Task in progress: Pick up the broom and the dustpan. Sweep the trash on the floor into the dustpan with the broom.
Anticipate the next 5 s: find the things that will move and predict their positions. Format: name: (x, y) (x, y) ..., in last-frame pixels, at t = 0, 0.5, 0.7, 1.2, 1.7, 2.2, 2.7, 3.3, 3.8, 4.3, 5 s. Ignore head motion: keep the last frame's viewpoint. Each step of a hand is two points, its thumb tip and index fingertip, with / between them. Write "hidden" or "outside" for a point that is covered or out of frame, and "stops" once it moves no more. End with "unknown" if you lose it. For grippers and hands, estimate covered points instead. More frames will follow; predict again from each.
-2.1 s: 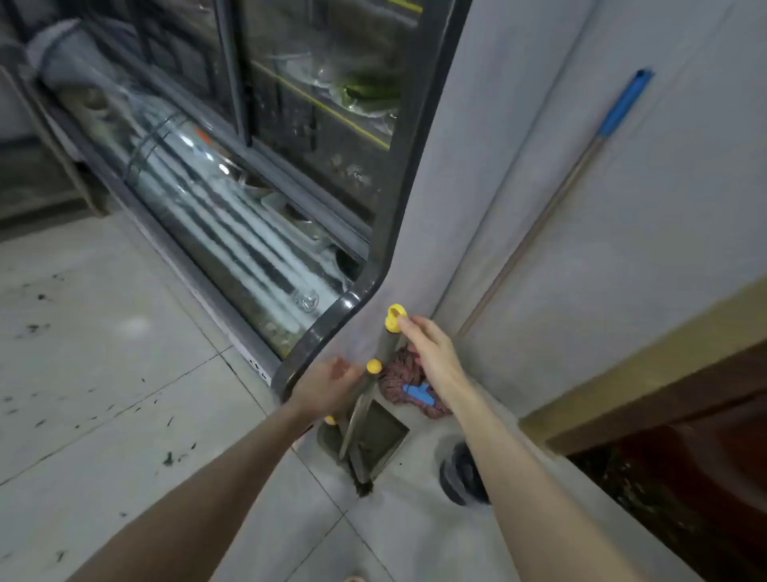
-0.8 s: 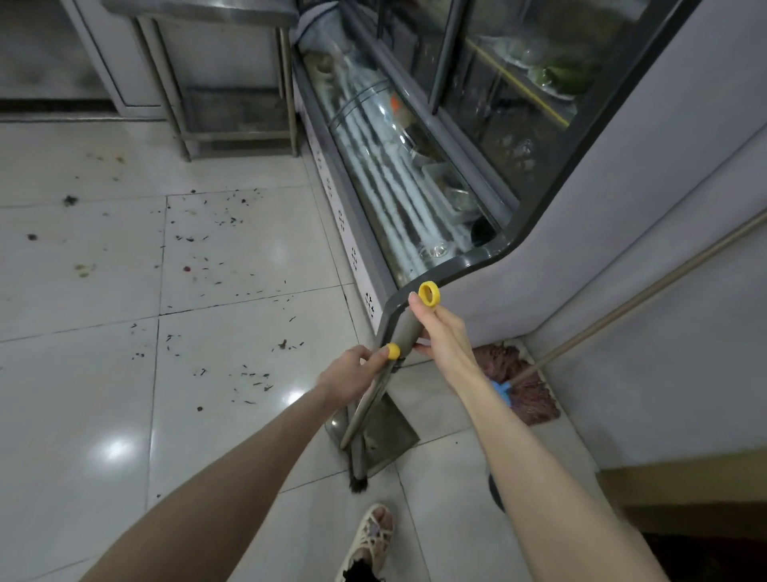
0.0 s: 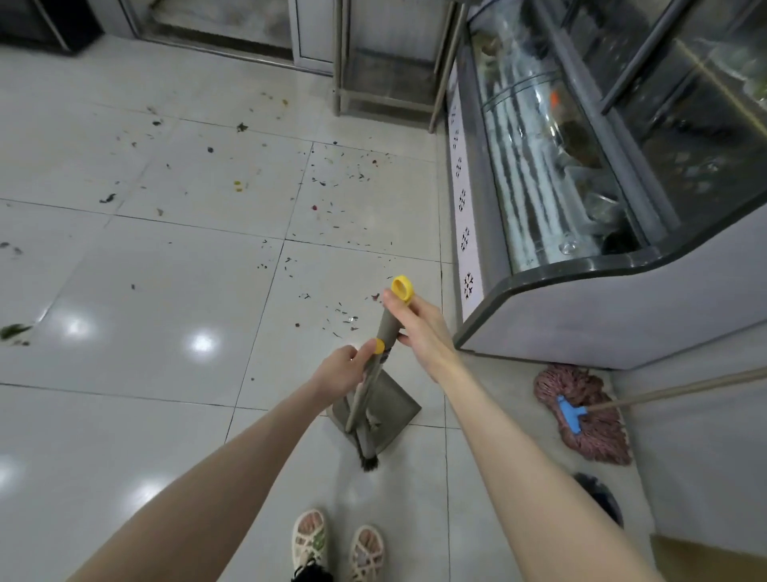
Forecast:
grey broom with yellow-tipped handle: (374, 372) (384, 374) (387, 377) (405, 378) (425, 389) (418, 400) (337, 397) (304, 387) (283, 358) (153, 320) (134, 397)
grey long-handled dustpan: (382, 410) (385, 420) (390, 426) (388, 428) (377, 452) (333, 419) (217, 384) (183, 351) (146, 303) (47, 249) (28, 276)
left hand: (376, 336)/(366, 369) (383, 352)/(368, 394) (385, 356)/(371, 398) (389, 394)/(370, 448) (370, 375)/(355, 427) (309, 352)/(295, 404) (212, 317)/(189, 367) (158, 281)/(138, 331) (128, 238)/(107, 283) (45, 193)/(20, 232) (30, 209)/(17, 247)
right hand: (379, 286)/(384, 311) (385, 304)/(388, 326) (387, 309)/(387, 330) (431, 293)/(429, 299) (455, 295)/(450, 314) (424, 339)/(435, 364) (352, 343)/(357, 354) (303, 398)/(306, 392) (274, 381)/(277, 379) (141, 342)/(141, 338) (129, 406)/(122, 412)

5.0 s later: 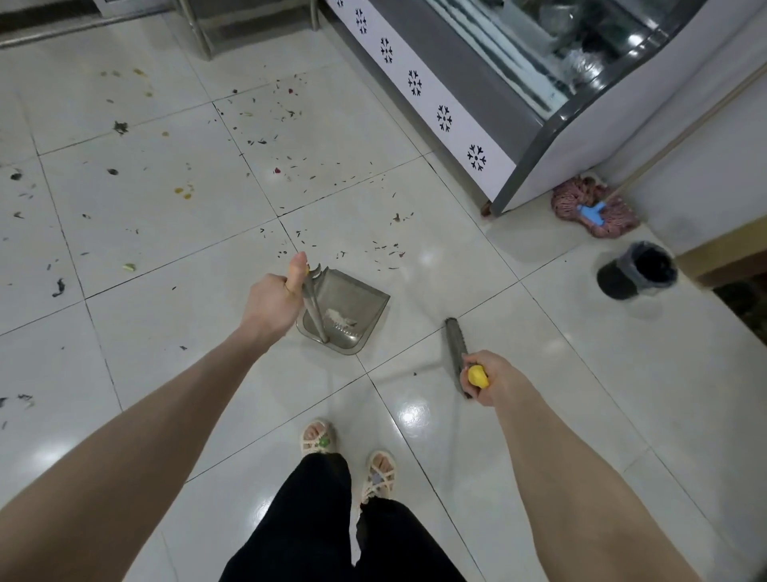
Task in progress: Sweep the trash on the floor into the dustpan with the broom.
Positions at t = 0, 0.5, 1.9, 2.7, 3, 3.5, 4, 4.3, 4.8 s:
grey broom with yellow-tipped handle: (459, 353) (373, 317) (345, 209) (310, 150) (357, 134) (425, 117) (381, 113) (395, 102) (389, 125)
grey long-handled dustpan: (343, 311) (280, 262) (226, 156) (217, 100) (252, 86) (334, 81) (334, 79) (326, 72) (313, 82)
left hand: (302, 250)/(298, 298) (260, 190)/(248, 240) (203, 107)/(200, 155) (193, 43)/(195, 95) (229, 35)/(230, 87) (300, 41)/(302, 86) (297, 43)/(304, 89) (301, 37)/(300, 77) (275, 55)/(278, 94)
right hand: (459, 361)/(468, 365) (355, 339)/(360, 342) (343, 225)/(344, 225) (324, 155)/(324, 153) (365, 146)/(365, 144) (427, 134)/(428, 126) (388, 124)/(390, 117) (407, 108)/(410, 103) (394, 137)/(396, 131)

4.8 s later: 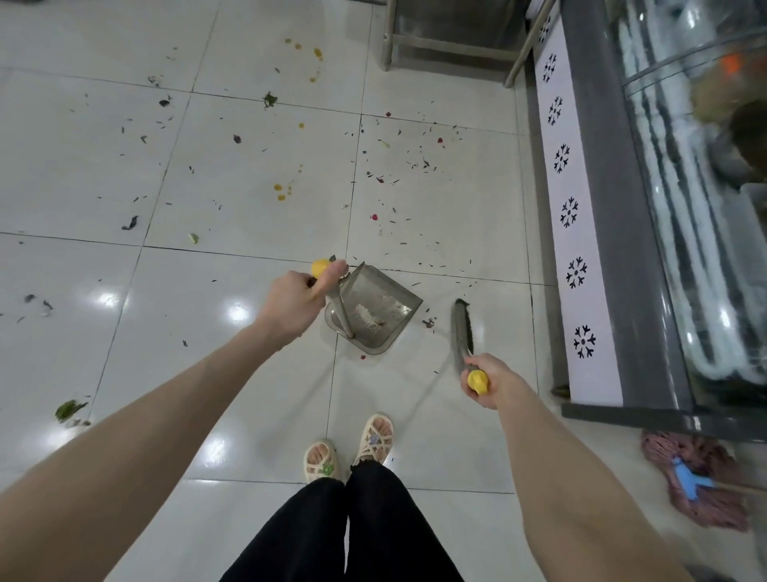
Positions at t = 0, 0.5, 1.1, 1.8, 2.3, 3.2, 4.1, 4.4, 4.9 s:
grey broom with yellow-tipped handle: (465, 346) (392, 339) (311, 345) (260, 368) (373, 270) (365, 220) (428, 213) (441, 231) (417, 334)
grey long-handled dustpan: (373, 308) (290, 325) (165, 368) (109, 383) (274, 287) (285, 235) (346, 216) (369, 242) (346, 381)
left hand: (343, 259)/(320, 301) (263, 280)/(246, 328) (86, 301)/(99, 364) (27, 315)/(53, 378) (193, 241)/(211, 296) (205, 184)/(222, 237) (292, 169)/(295, 227) (307, 199)/(320, 252) (282, 332)/(291, 381)
right hand: (463, 363)/(467, 362) (401, 352)/(406, 355) (338, 348)/(341, 354) (297, 346)/(298, 354) (403, 247)/(405, 251) (393, 213)/(395, 217) (458, 199)/(457, 201) (466, 225)/(470, 223) (450, 323)/(451, 329)

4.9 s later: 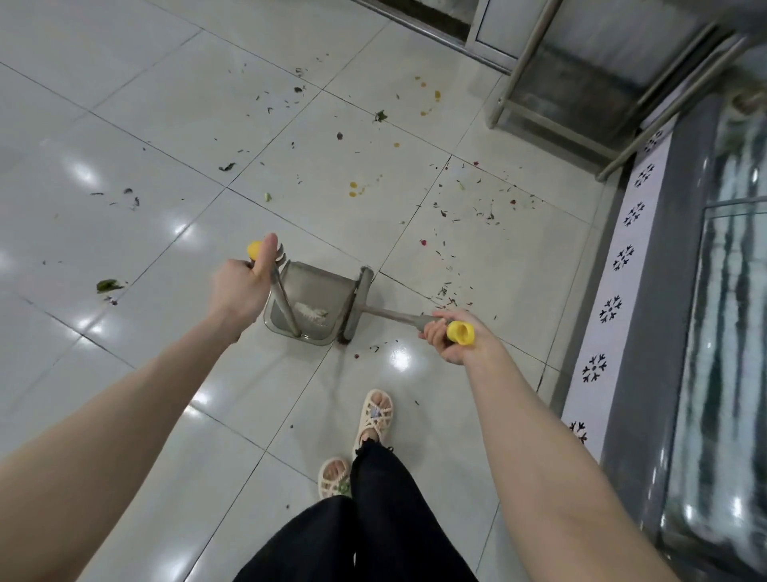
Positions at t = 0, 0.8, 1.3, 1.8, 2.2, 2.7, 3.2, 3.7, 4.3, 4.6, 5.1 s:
grey broom with yellow-tipped handle: (393, 314) (421, 369) (523, 332) (498, 358) (409, 459) outside (429, 505) (522, 438) (545, 389) (539, 323) (508, 242)
grey long-handled dustpan: (308, 304) (346, 366) (466, 339) (450, 391) (332, 537) outside outside (466, 523) (479, 437) (466, 352) (447, 222)
left hand: (275, 232)/(266, 283) (322, 304)/(306, 353) (419, 289)/(413, 335) (398, 342)/(390, 391) (253, 509)/(271, 544) outside outside (394, 501)/(409, 538) (449, 383)/(443, 422) (432, 290)/(425, 338) (428, 159)/(411, 205)
right hand: (426, 318)/(424, 323) (454, 359)/(453, 367) (552, 322)/(555, 326) (532, 346)/(535, 355) (445, 434)/(444, 452) (364, 547)/(369, 570) (457, 469)/(467, 486) (543, 420)/(555, 432) (567, 382)/(574, 386) (562, 328)/(564, 329) (534, 239)/(535, 245)

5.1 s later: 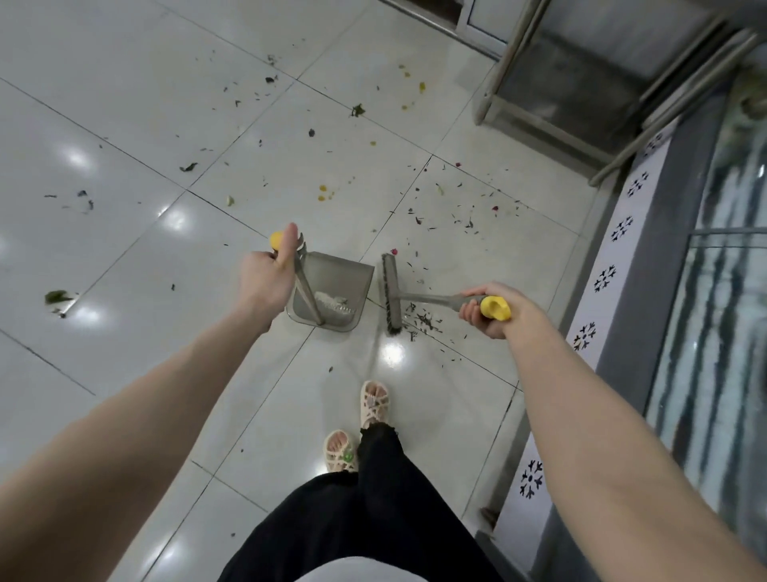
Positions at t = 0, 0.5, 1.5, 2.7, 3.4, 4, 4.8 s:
grey broom with yellow-tipped handle: (427, 299) (423, 259) (298, 317) (377, 338) (376, 188) (352, 142) (433, 170)
grey long-handled dustpan: (330, 292) (339, 222) (194, 267) (281, 296) (301, 136) (298, 44) (376, 91)
left hand: (298, 222)/(290, 270) (311, 149)/(308, 201) (156, 187)/(152, 239) (248, 225)/(241, 272) (274, 55)/(261, 107) outside/(274, 34) (362, 20)/(343, 70)
right hand: (456, 296)/(456, 305) (449, 259)/(449, 268) (330, 323)/(326, 332) (406, 346)/(405, 349) (383, 207)/(386, 210) (359, 161)/(361, 171) (450, 192)/(451, 196)

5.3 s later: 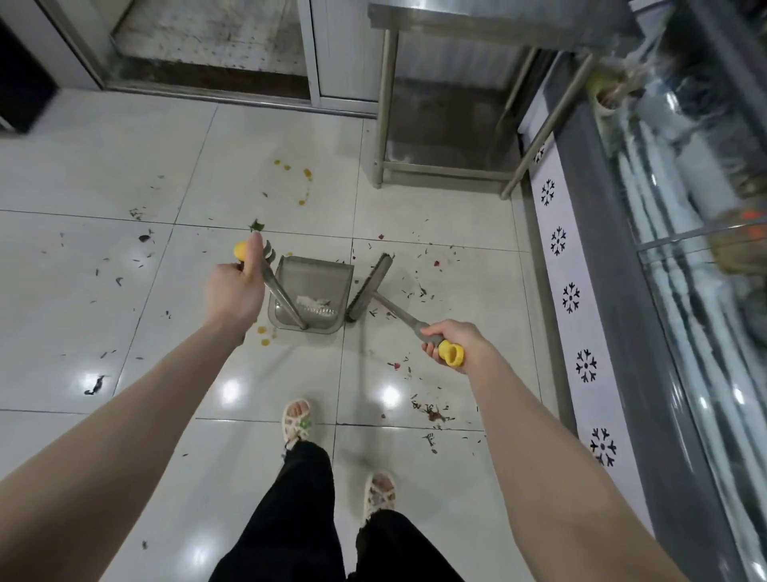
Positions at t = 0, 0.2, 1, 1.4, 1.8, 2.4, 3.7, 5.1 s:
grey broom with yellow-tipped handle: (398, 311) (361, 274) (319, 207) (357, 240) (370, 196) (380, 169) (424, 158) (403, 230)
grey long-handled dustpan: (310, 294) (273, 243) (236, 138) (275, 150) (307, 137) (331, 101) (366, 95) (342, 152)
left hand: (260, 230)/(262, 278) (228, 177)/(232, 229) (213, 85)/(210, 131) (261, 98)/(246, 139) (280, 75)/(273, 126) (315, 52)/(307, 93) (351, 45)/(340, 88) (332, 97)/(314, 137)
right hand: (420, 335)/(423, 338) (377, 294)/(379, 297) (329, 227)/(331, 231) (370, 262)/(370, 265) (385, 218)/(387, 221) (386, 183)/(387, 188) (428, 177)/(429, 182) (410, 257)/(405, 253)

